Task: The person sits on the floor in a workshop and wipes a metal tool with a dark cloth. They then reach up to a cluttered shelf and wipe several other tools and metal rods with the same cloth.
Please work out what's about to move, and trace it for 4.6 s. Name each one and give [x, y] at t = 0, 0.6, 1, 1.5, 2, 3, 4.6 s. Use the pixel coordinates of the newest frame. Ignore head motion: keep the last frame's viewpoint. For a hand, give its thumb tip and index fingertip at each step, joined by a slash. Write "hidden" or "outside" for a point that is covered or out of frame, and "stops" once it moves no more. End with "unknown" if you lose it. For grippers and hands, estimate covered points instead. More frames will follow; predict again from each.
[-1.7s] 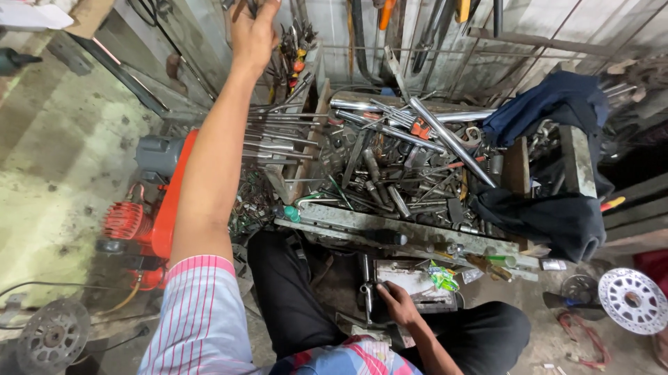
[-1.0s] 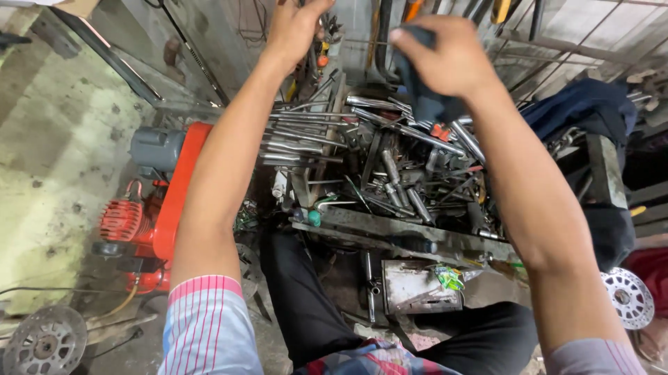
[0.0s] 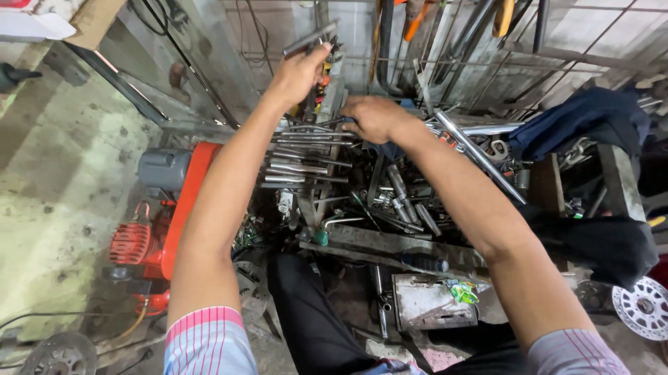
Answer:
dark blue-grey cloth: [386, 144] [371, 129] [361, 123] [359, 121] [394, 132] [394, 184] [505, 144]
metal T-handle wrench: [311, 41] [327, 88] [322, 106] [321, 89] [313, 97] hidden hidden
left hand: [330, 51]/[321, 65] [338, 105]/[332, 97] [332, 122]/[323, 115] [315, 89]/[336, 85] [294, 107]/[297, 105] [420, 138]/[427, 131] [453, 132]/[460, 116]
right hand: [344, 130]/[342, 119] [352, 85]/[347, 81] [337, 77]/[338, 72] [344, 70]/[338, 78] [357, 100]/[362, 95] [405, 179]/[404, 145] [576, 110]/[551, 108]

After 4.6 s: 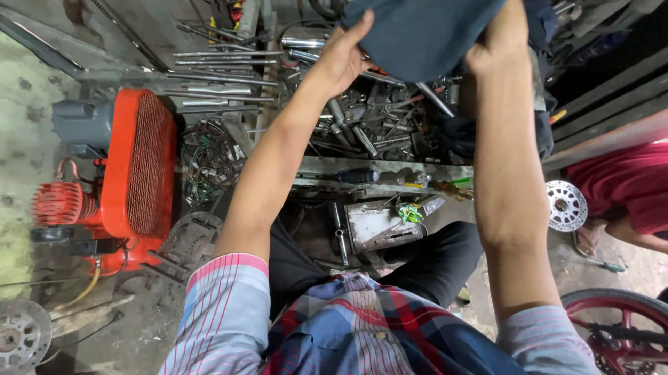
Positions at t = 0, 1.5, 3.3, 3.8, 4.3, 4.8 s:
dark blue-grey cloth: [423, 33] [438, 57] hidden hidden [401, 33] [390, 57]

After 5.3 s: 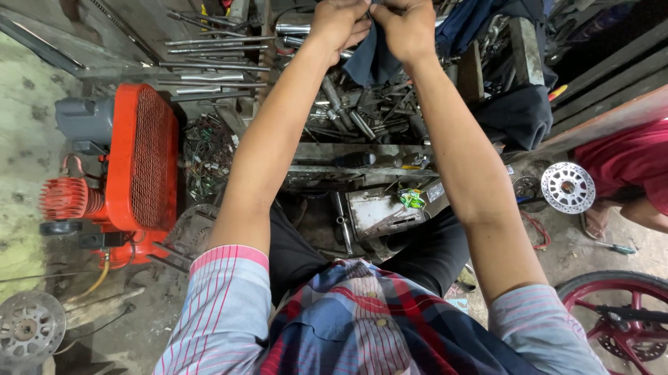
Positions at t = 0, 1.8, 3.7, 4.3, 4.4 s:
dark blue-grey cloth: [372, 54] [370, 57] hidden [274, 18] [233, 27]
left hand: [366, 3]/[369, 3] [374, 36]/[370, 2] [324, 212]/[349, 168] [193, 188]/[177, 197] [196, 185]/[178, 195]
right hand: [373, 7]/[374, 1] [394, 10]/[399, 7] [269, 80]/[277, 75] outside [225, 19]/[223, 14]

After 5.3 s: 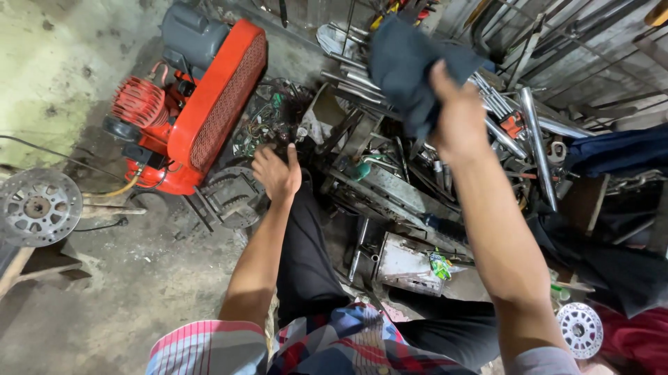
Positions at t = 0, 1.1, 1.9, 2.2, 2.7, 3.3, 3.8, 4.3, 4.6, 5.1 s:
dark blue-grey cloth: [412, 71] [326, 67] [400, 95] [449, 108] [399, 65] [408, 50] [338, 72] [378, 74] [427, 81] [402, 33]
left hand: [293, 146]/[271, 147] [300, 143]/[278, 144] [295, 142]/[281, 146] [295, 144]/[280, 147] [296, 143]/[283, 146] [298, 146]/[286, 149] stops
right hand: [438, 66]/[428, 65] [326, 113]/[312, 65] [412, 144]/[392, 118] [459, 116]/[453, 102] [416, 93]/[405, 57] [419, 69]/[418, 38] [334, 109]/[324, 65] [388, 129]/[364, 104] [446, 97]/[442, 72] [408, 66]/[395, 31]

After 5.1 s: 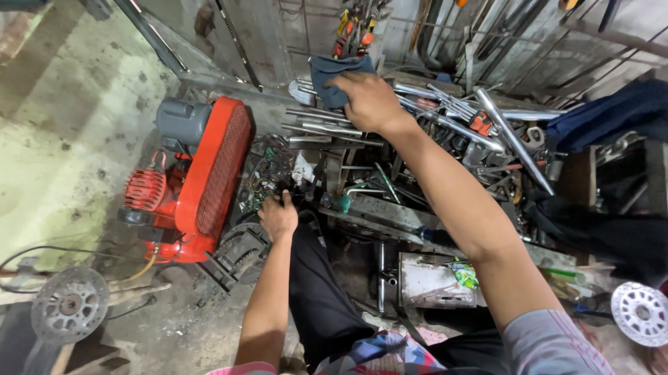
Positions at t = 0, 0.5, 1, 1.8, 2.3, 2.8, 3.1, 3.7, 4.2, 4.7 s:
dark blue-grey cloth: [336, 79] [311, 103] [314, 92] [374, 94] [365, 60] [378, 88] [374, 56] [369, 95] [332, 67] [327, 64]
left hand: [286, 191]/[277, 198] [291, 193]/[281, 199] [289, 193]/[279, 200] [292, 194]/[280, 201] [292, 193]/[281, 200] [293, 194]/[282, 201] [295, 196]/[283, 204] [296, 193]/[287, 202] stops
right hand: [350, 104]/[330, 79] [328, 133]/[306, 105] [321, 123]/[298, 99] [411, 95]/[387, 77] [379, 77]/[370, 55] [403, 97]/[387, 78] [395, 70]/[371, 43] [402, 105]/[380, 96] [349, 90]/[341, 72] [343, 79]/[337, 70]

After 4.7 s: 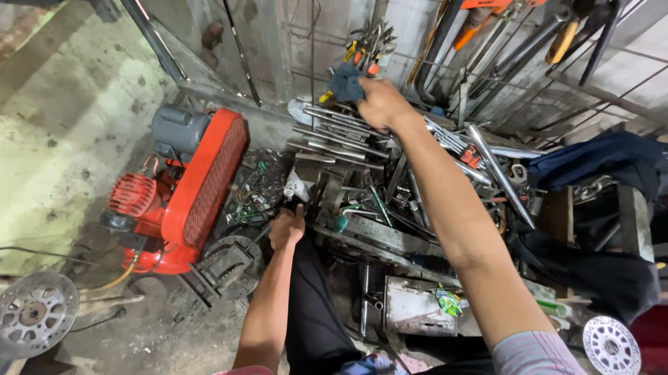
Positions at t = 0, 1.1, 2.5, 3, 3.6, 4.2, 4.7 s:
dark blue-grey cloth: [347, 83] [329, 82] [356, 102] [374, 134] [388, 142] [382, 128] [369, 170]
right hand: [360, 99]/[355, 90] [331, 93]/[332, 74] [371, 113]/[367, 93] [397, 151]/[381, 129] [407, 162]/[394, 144] [391, 157]/[387, 136] [388, 204]/[371, 168]

